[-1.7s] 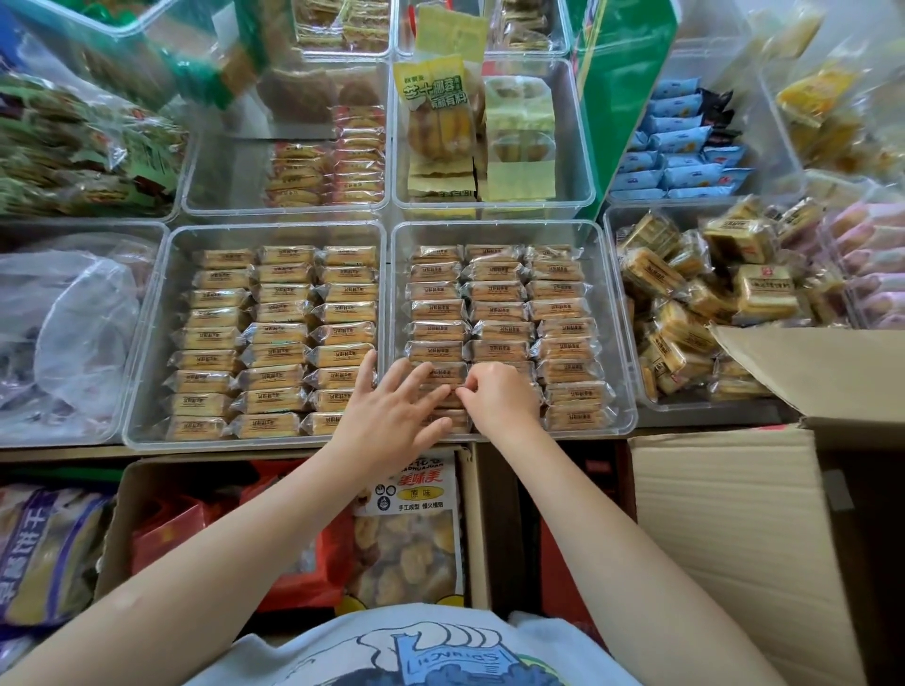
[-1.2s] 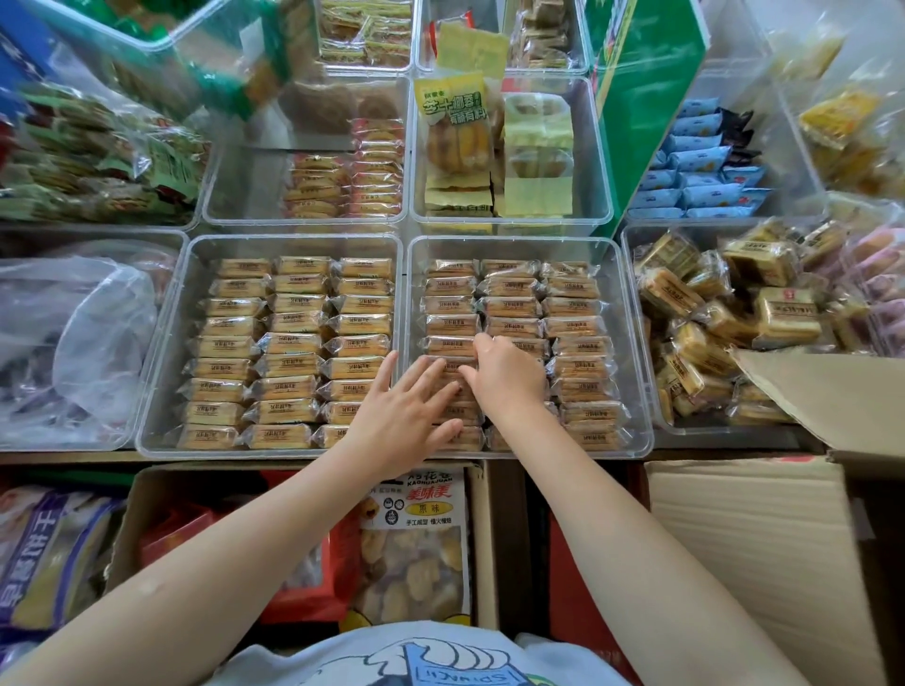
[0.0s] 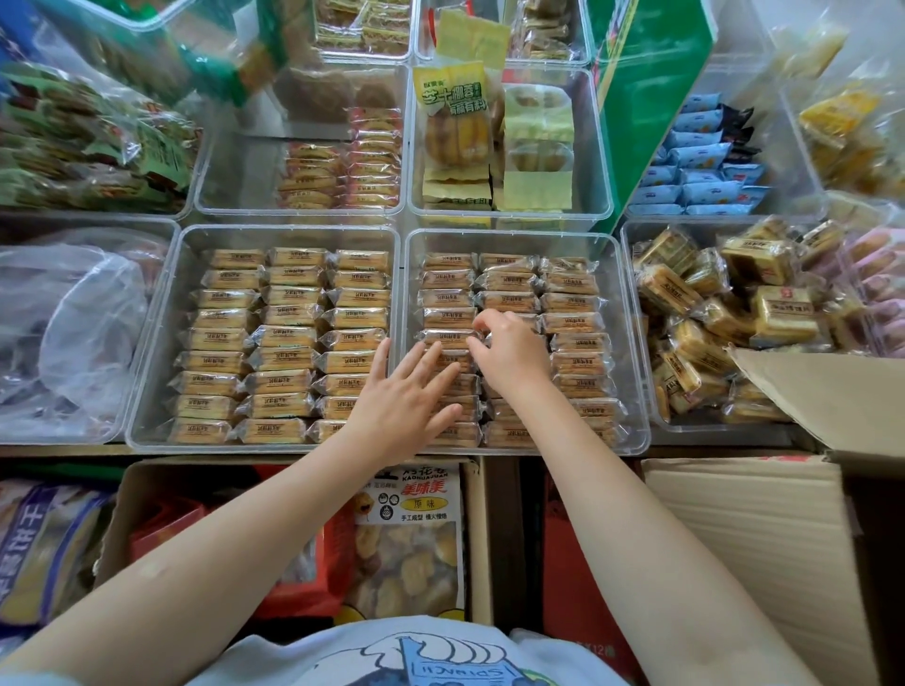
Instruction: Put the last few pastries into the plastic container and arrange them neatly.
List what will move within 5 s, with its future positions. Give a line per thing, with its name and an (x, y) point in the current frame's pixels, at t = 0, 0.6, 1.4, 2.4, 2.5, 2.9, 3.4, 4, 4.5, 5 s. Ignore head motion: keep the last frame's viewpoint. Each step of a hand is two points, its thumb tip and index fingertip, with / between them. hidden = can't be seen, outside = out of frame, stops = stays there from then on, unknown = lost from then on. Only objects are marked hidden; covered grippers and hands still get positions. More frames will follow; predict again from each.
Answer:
left hand: (464, 401)/(459, 355) (457, 385)/(455, 341) (465, 364)/(457, 320) (464, 347)/(457, 310) (464, 340)/(456, 303) (465, 339)/(457, 304) (469, 319)/(466, 282) (470, 308)/(459, 271) stops
right hand: (472, 331)/(477, 322) (472, 327)/(471, 338) (464, 306)/(485, 305) (476, 285)/(482, 288) (464, 287)/(475, 289) (466, 289)/(471, 299) (478, 269)/(465, 270) (466, 253)/(469, 253) (475, 255)/(472, 259) (471, 255)/(467, 263)

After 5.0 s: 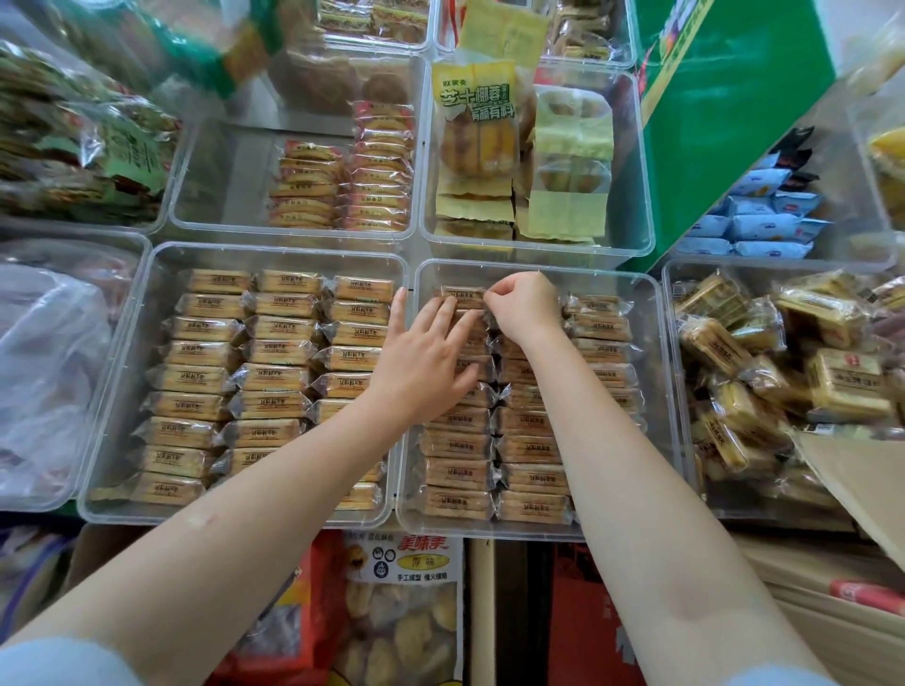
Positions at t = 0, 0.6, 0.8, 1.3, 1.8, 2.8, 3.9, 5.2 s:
left hand: (481, 356)/(473, 302) (511, 331)/(497, 284) (528, 354)/(525, 305) (524, 345)/(512, 307) (523, 357)/(513, 304) (534, 413)/(526, 351) (539, 474)/(523, 404) (535, 502)/(523, 435)
right hand: (489, 291)/(484, 297) (559, 299)/(556, 292) (566, 290)/(582, 287) (572, 303)/(569, 307) (574, 297)/(573, 303) (561, 340)/(585, 349) (569, 405)/(575, 408) (568, 457)/(585, 476)

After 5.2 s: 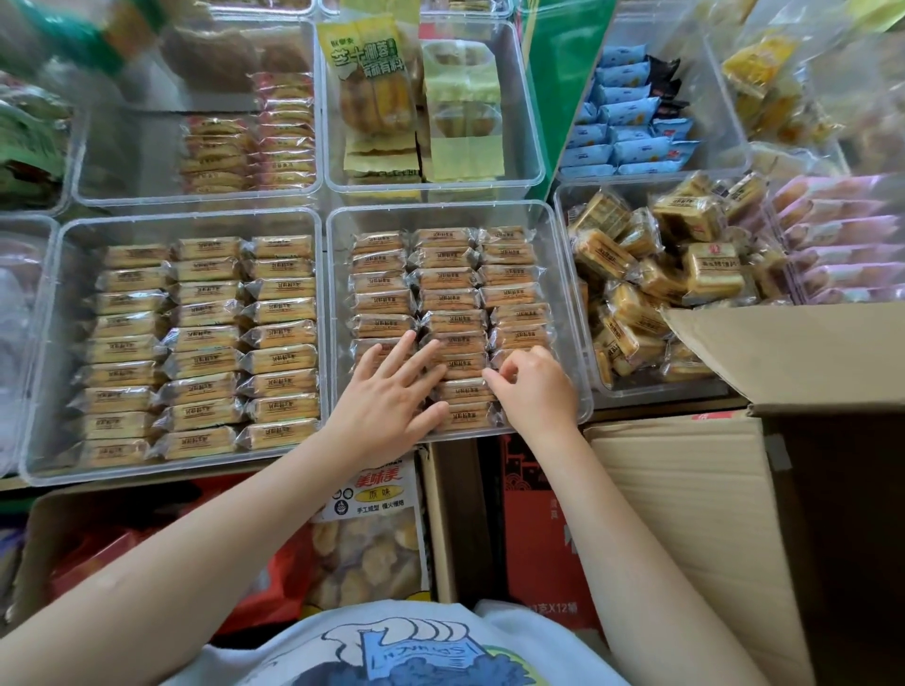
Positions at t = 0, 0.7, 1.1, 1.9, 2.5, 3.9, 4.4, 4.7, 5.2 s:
left hand: (451, 398)/(445, 355) (444, 428)/(443, 383) (447, 434)/(445, 391) (452, 436)/(452, 408) (492, 445)/(498, 393) (521, 438)/(527, 398) (526, 414)/(521, 365) (522, 415)/(526, 369) (530, 412)/(526, 363)
right hand: (486, 366)/(502, 381) (490, 379)/(486, 389) (484, 379)/(496, 383) (486, 399)/(517, 388) (583, 377)/(580, 376) (561, 368)/(566, 371) (557, 343)/(562, 340) (551, 345)/(559, 349) (556, 350)/(563, 351)

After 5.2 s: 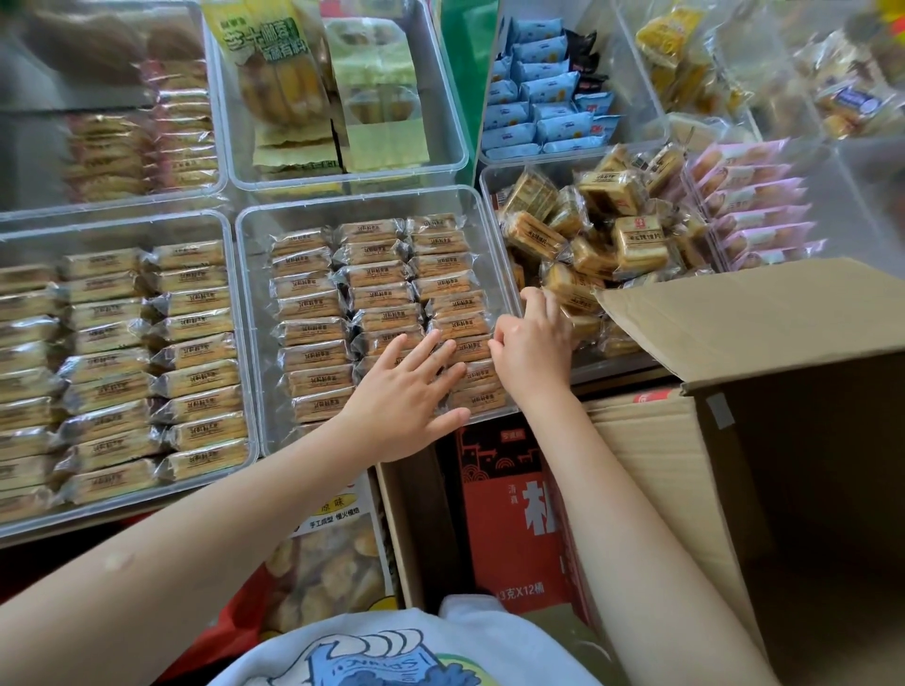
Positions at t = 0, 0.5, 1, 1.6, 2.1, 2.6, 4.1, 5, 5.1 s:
left hand: (471, 406)/(466, 354) (469, 397)/(468, 350) (472, 387)/(472, 342) (478, 362)/(475, 308) (470, 347)/(467, 294) (457, 334)/(446, 278) (432, 287)/(427, 255) (440, 287)/(435, 254) (440, 286)/(437, 251)
right hand: (496, 338)/(503, 338) (488, 308)/(495, 309) (501, 305)/(499, 295) (490, 277)/(489, 283) (485, 267)/(491, 269) (488, 265)/(493, 271) (492, 246)/(489, 254) (468, 223)/(473, 224) (474, 224)/(479, 227)

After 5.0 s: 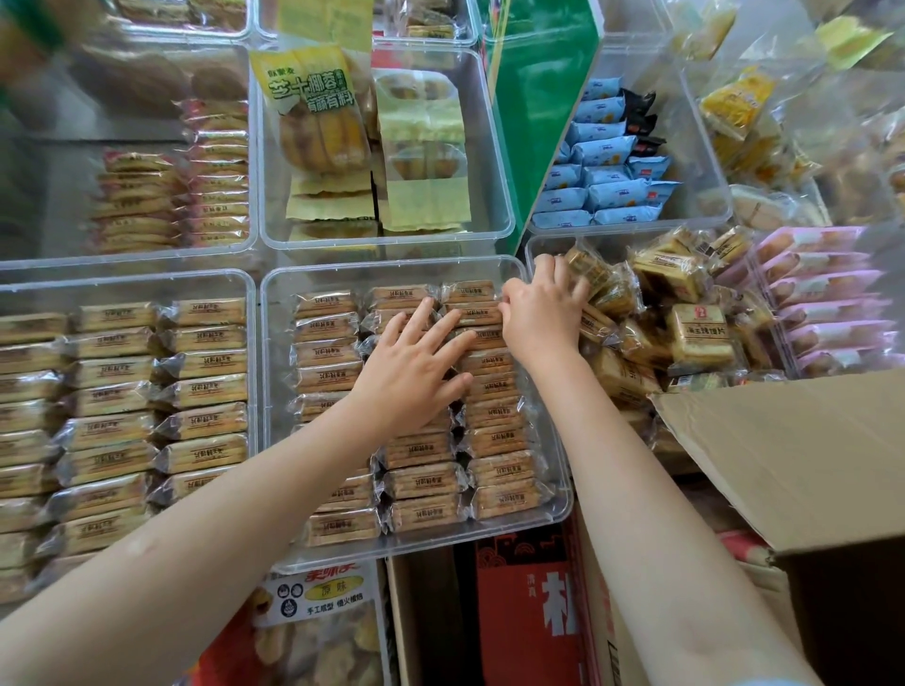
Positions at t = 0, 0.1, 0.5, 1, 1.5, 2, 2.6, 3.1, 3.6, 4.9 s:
left hand: (475, 372)/(471, 326) (476, 370)/(472, 323) (481, 359)/(474, 324) (473, 344)/(460, 296) (470, 346)/(452, 298) (479, 347)/(472, 302) (476, 340)/(476, 294) (433, 345)/(414, 294) (371, 483)/(354, 397) (80, 623)/(97, 549)
right hand: (508, 295)/(513, 294) (515, 296)/(520, 298) (512, 293)/(517, 286) (514, 278)/(507, 281) (487, 275)/(515, 279) (523, 281)/(520, 283) (513, 279)/(507, 274) (439, 334)/(458, 288) (396, 471)/(424, 375) (100, 539)/(158, 456)

